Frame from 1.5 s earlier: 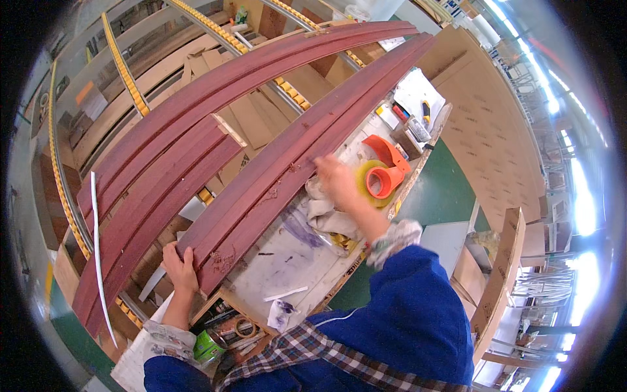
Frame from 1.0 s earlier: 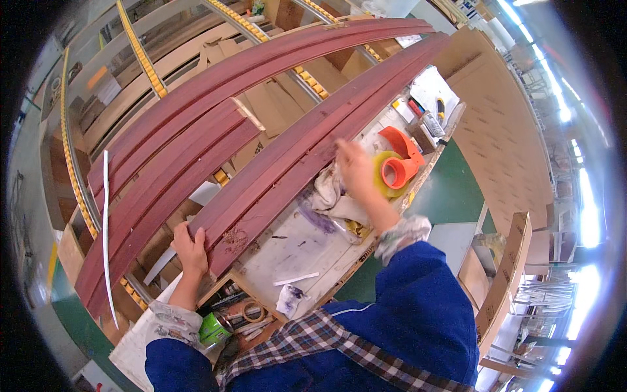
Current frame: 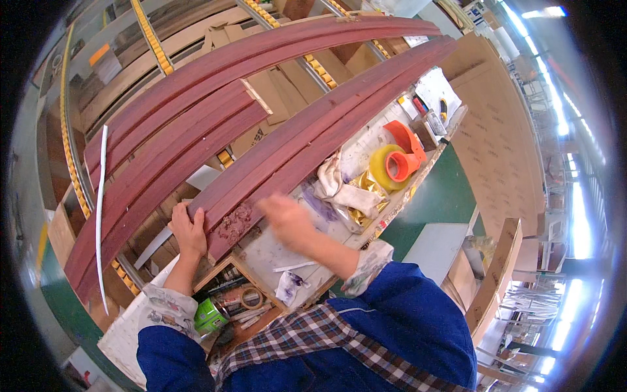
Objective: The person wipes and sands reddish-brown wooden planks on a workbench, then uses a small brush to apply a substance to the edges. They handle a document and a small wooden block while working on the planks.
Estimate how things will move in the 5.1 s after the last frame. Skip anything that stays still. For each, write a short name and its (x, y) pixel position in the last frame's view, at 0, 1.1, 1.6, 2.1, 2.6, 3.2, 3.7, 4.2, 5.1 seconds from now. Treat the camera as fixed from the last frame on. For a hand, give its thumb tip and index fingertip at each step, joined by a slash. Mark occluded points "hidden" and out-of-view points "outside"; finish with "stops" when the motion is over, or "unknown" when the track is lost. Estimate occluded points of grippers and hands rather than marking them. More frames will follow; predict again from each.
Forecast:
long reddish-brown grooved plank: (326, 130) (331, 126) (329, 126) (329, 128) (326, 129) (326, 130) (333, 127) (333, 126) (356, 101)
thin metal scraper blade: hidden (315, 156) (318, 166) (289, 193) (232, 245) (256, 220) (308, 185) (352, 156) (360, 174)
left hand: (200, 209)/(190, 205) (241, 185)/(217, 184) (246, 188)/(221, 186) (247, 187)/(223, 189) (248, 188)/(222, 187) (249, 187)/(222, 187) (248, 187)/(222, 187) (247, 190)/(221, 190) (299, 190)/(310, 169)
right hand: (270, 216)/(261, 206) (321, 168)/(319, 157) (325, 178)/(322, 167) (297, 204)/(288, 191) (251, 252)/(238, 240) (268, 233)/(260, 220) (258, 240)/(251, 228) (352, 166)/(354, 154) (364, 185)/(365, 178)

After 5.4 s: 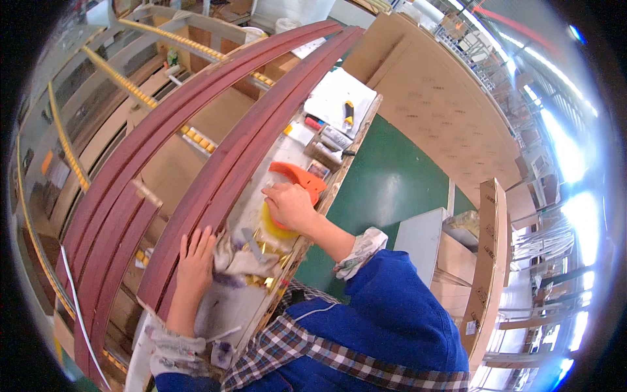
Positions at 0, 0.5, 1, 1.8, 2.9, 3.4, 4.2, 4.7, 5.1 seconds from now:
long reddish-brown grooved plank: (247, 145) (247, 145) (247, 145) (230, 174) (235, 195) stops
small brown filler stick: hidden hidden (341, 130) (230, 236) (219, 260) (222, 255) (218, 255) (225, 246) (232, 230)
left hand: (207, 256)/(211, 237) (189, 300)/(184, 282) (183, 299)/(180, 275) (191, 280)/(157, 259) (204, 288)/(169, 265) stops
right hand: (269, 200)/(267, 194) (352, 124)/(348, 121) (341, 133)/(341, 133) (235, 248)/(229, 234) (222, 262)/(222, 255) (224, 258)/(226, 251) (221, 261)/(223, 254) (227, 253)/(229, 245) (231, 236)/(237, 229)

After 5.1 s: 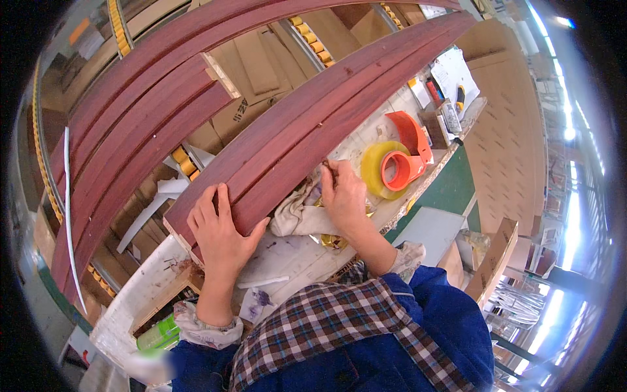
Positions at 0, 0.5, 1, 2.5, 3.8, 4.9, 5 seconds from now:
stained white rag: (298, 215) (298, 215) (293, 246) (297, 201) (305, 184) (253, 247) (253, 247)
small brown filler stick: (325, 165) (355, 162) (362, 156) stops
gold foil bag: (335, 233) (335, 233) (335, 233) (335, 233) (335, 233) (308, 223) (306, 224)
left hand: (260, 222)/(223, 184) (258, 217)/(222, 186) (241, 205)/(216, 183) (239, 210)/(220, 185) (232, 219)/(216, 189) stops
right hand: (321, 171)/(329, 165) (352, 163)/(357, 150) (294, 235)/(302, 224) (265, 201)/(270, 198) (329, 130)/(333, 128) (324, 164)/(328, 170) (323, 165)/(327, 170)

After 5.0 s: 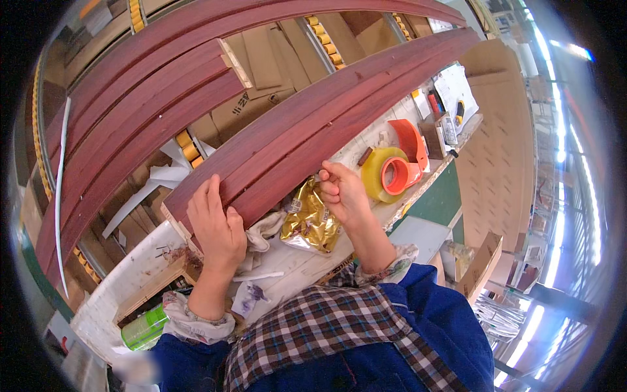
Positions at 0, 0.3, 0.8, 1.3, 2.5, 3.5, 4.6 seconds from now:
long reddish-brown grooved plank: (328, 117) (329, 116) (331, 117) hidden (330, 118) (331, 115) (368, 102)
gold foil bag: (311, 218) (294, 236) (291, 238) (289, 240) (284, 243) (296, 240) (341, 202)
right hand: (326, 163)/(329, 168) (296, 187)/(299, 194) (292, 188)/(296, 199) (290, 190)/(295, 201) (278, 203)/(288, 201) (293, 180)/(297, 193) (341, 161)/(348, 155)

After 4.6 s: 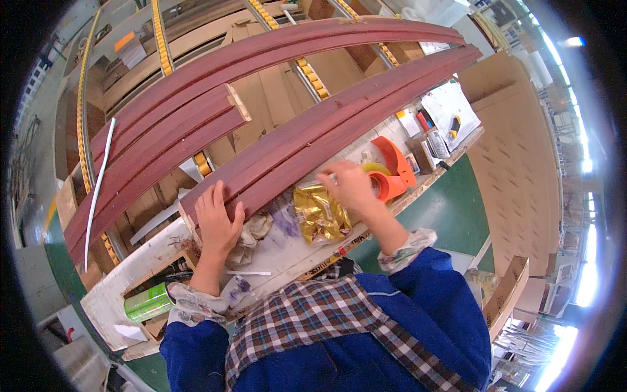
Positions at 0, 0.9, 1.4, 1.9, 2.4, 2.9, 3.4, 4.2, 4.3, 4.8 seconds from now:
long reddish-brown grooved plank: (338, 123) (335, 126) (355, 115) (320, 140) (320, 145) (315, 144) (309, 145) (307, 146) (313, 146) (313, 140)
thin metal scraper blade: hidden hidden (282, 159) (274, 128) (276, 132) (279, 135) (253, 139) (181, 223) (174, 232) (279, 136)
left hand: (235, 206)/(217, 183) (235, 208)/(220, 193) (258, 217)/(228, 201) (269, 233)/(258, 221) (275, 241)/(275, 225) (275, 239)/(276, 223) (276, 240)/(276, 222) (285, 242)/(281, 221) (286, 242)/(283, 222) (273, 242)/(272, 226)
right hand: (318, 175)/(325, 171) (299, 217)/(297, 211) (283, 148)/(274, 136) (289, 133)/(289, 129) (229, 196)/(228, 193) (275, 148)/(279, 145) (252, 161)/(255, 157) (202, 223)/(205, 218) (186, 236)/(189, 232) (285, 142)/(288, 139)

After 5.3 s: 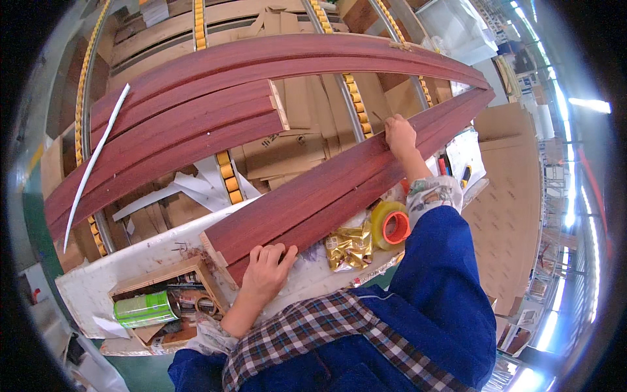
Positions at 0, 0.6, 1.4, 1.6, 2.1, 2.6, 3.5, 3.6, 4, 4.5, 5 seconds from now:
long reddish-brown grooved plank: (369, 170) (374, 165) (380, 162) (377, 160) (372, 155) (371, 131) (320, 139) (321, 141) (318, 144) (318, 143) (325, 141)
thin metal scraper blade: (379, 119) (346, 136) (283, 172) (355, 140) (392, 109) (364, 94) (358, 89) (368, 91) (277, 109) hidden hidden
left hand: (293, 263)/(295, 249) (289, 263)/(291, 251) (294, 261)/(266, 229) (292, 262)/(263, 230) (281, 245)/(256, 206) (215, 222)/(200, 177) (145, 248)/(122, 207) (170, 242)/(143, 196) (204, 223)/(173, 180) (201, 222)/(171, 182) (199, 220)/(170, 181)
right hand: (387, 125)/(387, 126) (257, 197)/(257, 195) (296, 177)/(300, 175) (361, 139)/(362, 139) (394, 116)/(396, 115) (366, 105)/(369, 104) (359, 100)/(361, 98) (368, 99)/(370, 97) (277, 125)/(279, 127) (267, 127)/(270, 127) (228, 141)/(231, 140)

